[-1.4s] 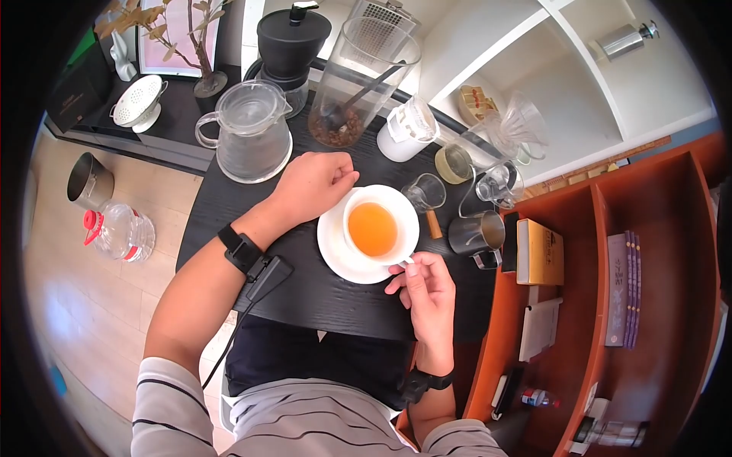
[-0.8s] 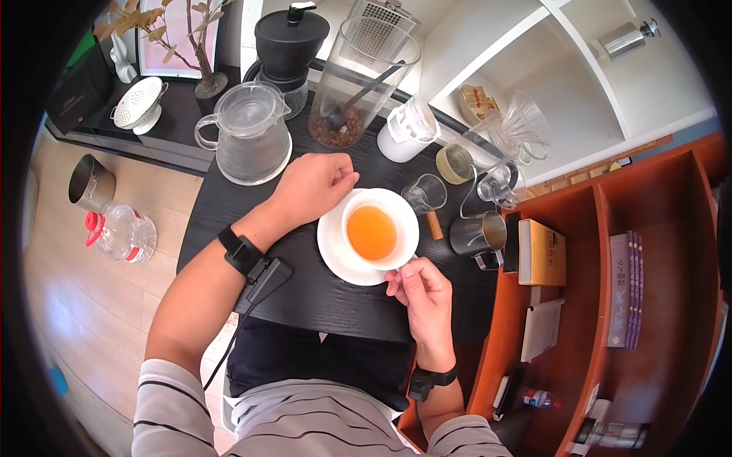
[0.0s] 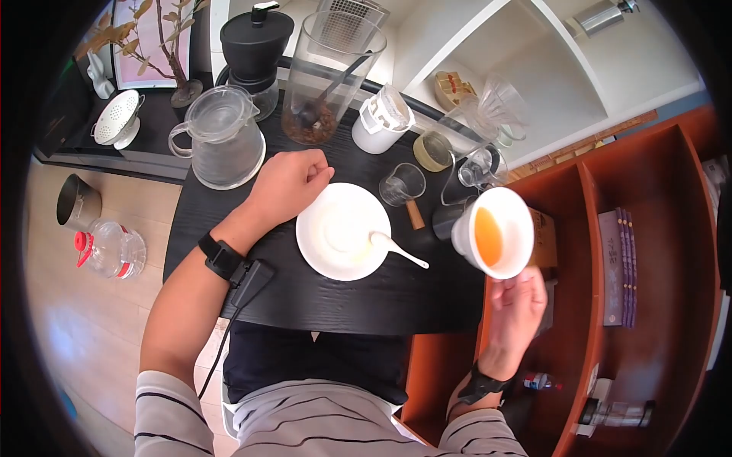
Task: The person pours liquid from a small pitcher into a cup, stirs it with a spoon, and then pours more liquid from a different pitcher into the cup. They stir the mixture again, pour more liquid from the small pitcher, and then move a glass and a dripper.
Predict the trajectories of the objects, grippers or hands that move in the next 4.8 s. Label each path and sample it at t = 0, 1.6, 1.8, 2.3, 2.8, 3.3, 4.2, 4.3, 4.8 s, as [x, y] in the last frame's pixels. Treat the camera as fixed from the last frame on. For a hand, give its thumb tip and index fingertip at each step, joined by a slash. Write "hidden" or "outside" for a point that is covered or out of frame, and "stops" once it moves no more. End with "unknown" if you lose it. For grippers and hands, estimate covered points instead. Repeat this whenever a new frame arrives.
white ceramic cup: [495, 233] [510, 211] [508, 211] [501, 209] [510, 206] [397, 208] [356, 221] stops
right hand: [524, 268]/[510, 276] [532, 234]/[525, 242] [531, 233]/[526, 241] [517, 237]/[520, 240] [523, 236]/[524, 239] [436, 241]/[420, 247] [397, 253]/[377, 265] [398, 253]/[379, 266] [466, 247]/[464, 248]

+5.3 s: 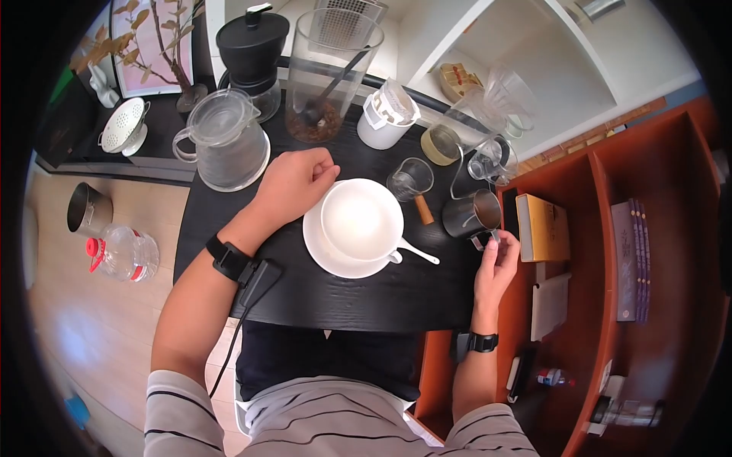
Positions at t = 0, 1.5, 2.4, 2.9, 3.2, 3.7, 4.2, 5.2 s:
right hand: [492, 239]/[498, 232] [483, 237]/[483, 236] [486, 236]/[486, 237] [490, 236]/[489, 238] [489, 235]/[489, 237] [491, 237]/[489, 237] [492, 236]/[490, 233] [496, 242]/[483, 256]

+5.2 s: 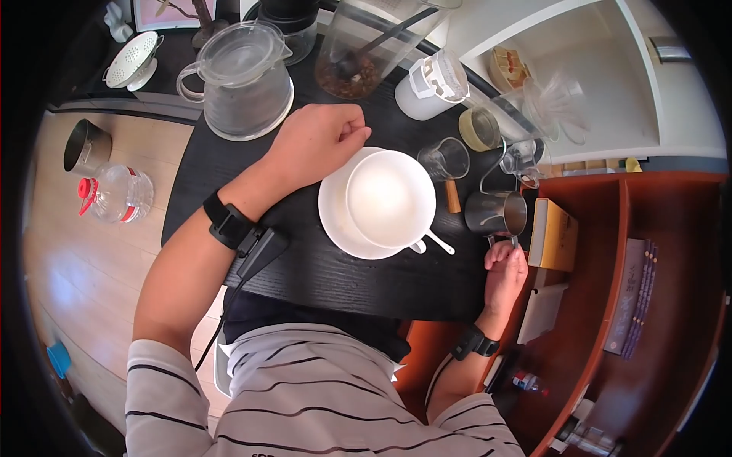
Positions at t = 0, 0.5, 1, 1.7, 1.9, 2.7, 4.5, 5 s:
steel gooseneck kettle: [495, 214] [495, 217] [501, 222] [522, 238] [526, 237] [540, 232] [555, 225] [558, 223]
right hand: [516, 246]/[499, 256] [522, 245]/[506, 264] [532, 251]/[515, 271] [562, 258]/[551, 282] [565, 255]/[557, 280] [583, 247]/[574, 277] [597, 236]/[589, 268] [600, 235]/[591, 267]

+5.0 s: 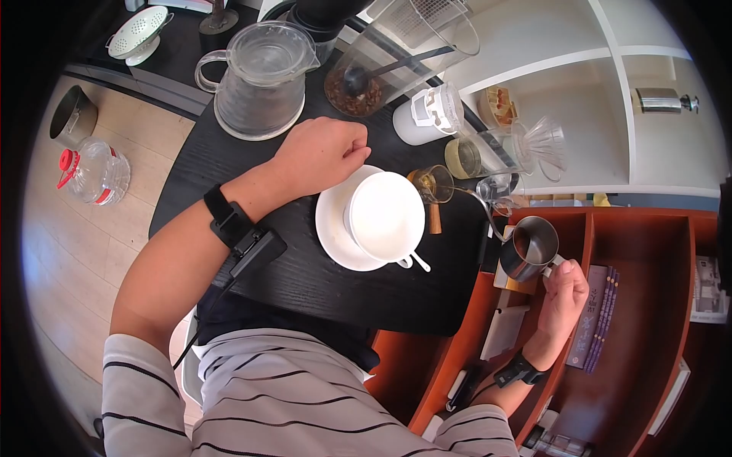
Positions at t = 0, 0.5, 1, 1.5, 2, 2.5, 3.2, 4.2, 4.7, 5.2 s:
steel gooseneck kettle: [530, 248] [533, 246] [533, 245] [529, 245] [530, 242] [518, 251] [478, 239] [482, 228] stops
left hand: [364, 152]/[350, 154] [363, 152]/[352, 151] [364, 152]/[351, 152] [364, 152]/[351, 151] [364, 152]/[352, 151] [364, 152]/[352, 150] [366, 151]/[351, 151] [362, 168]/[353, 165] [359, 181]/[359, 173] [357, 176]/[362, 164]
right hand: [567, 259]/[557, 287] [571, 258]/[561, 285] [570, 256]/[562, 283] [565, 256]/[558, 283] [566, 255]/[558, 280] [555, 266]/[545, 293] [499, 262]/[487, 277] [448, 236]/[448, 237] [442, 239]/[440, 242] [437, 240]/[439, 247]

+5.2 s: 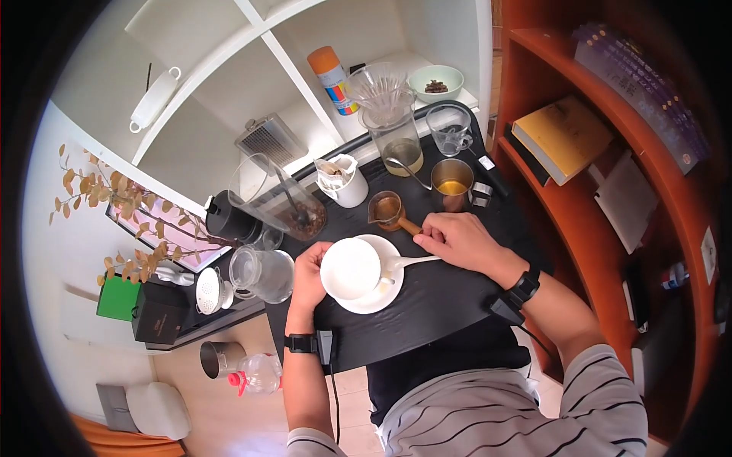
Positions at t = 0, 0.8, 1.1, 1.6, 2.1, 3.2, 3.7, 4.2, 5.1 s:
small glass pitcher with wooden handle: [387, 211] [387, 211] [387, 211] [386, 211] [389, 211] [390, 209] [392, 208] [380, 204] [342, 225]
right hand: [417, 241]/[434, 238] [416, 238]/[429, 236] [415, 239]/[428, 237] [405, 236]/[422, 235] [403, 236]/[418, 233] [405, 224]/[411, 229] [408, 222]/[411, 222] [398, 216]/[400, 218] [362, 240]/[359, 227]

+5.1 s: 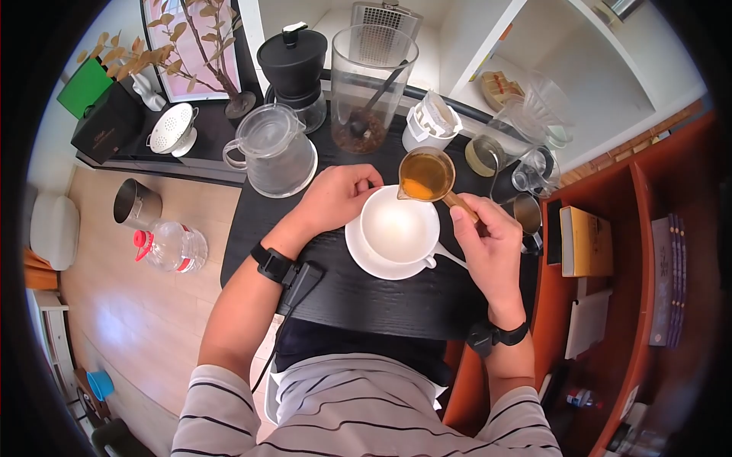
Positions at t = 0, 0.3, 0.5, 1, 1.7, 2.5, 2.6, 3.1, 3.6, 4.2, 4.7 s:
small glass pitcher with wooden handle: [426, 175] [422, 173] [420, 172] [413, 179] [426, 209] [467, 196] [467, 192] [445, 161] [411, 175] [450, 212] [455, 169]
right hand: [451, 211]/[453, 196] [449, 209]/[453, 194] [447, 208]/[451, 193] [443, 215]/[449, 198] [457, 242]/[462, 223] [492, 228]/[499, 213] [492, 224]/[499, 209] [473, 195]/[479, 179] [444, 209]/[449, 191] [476, 244]/[483, 226] [480, 204]/[486, 188]

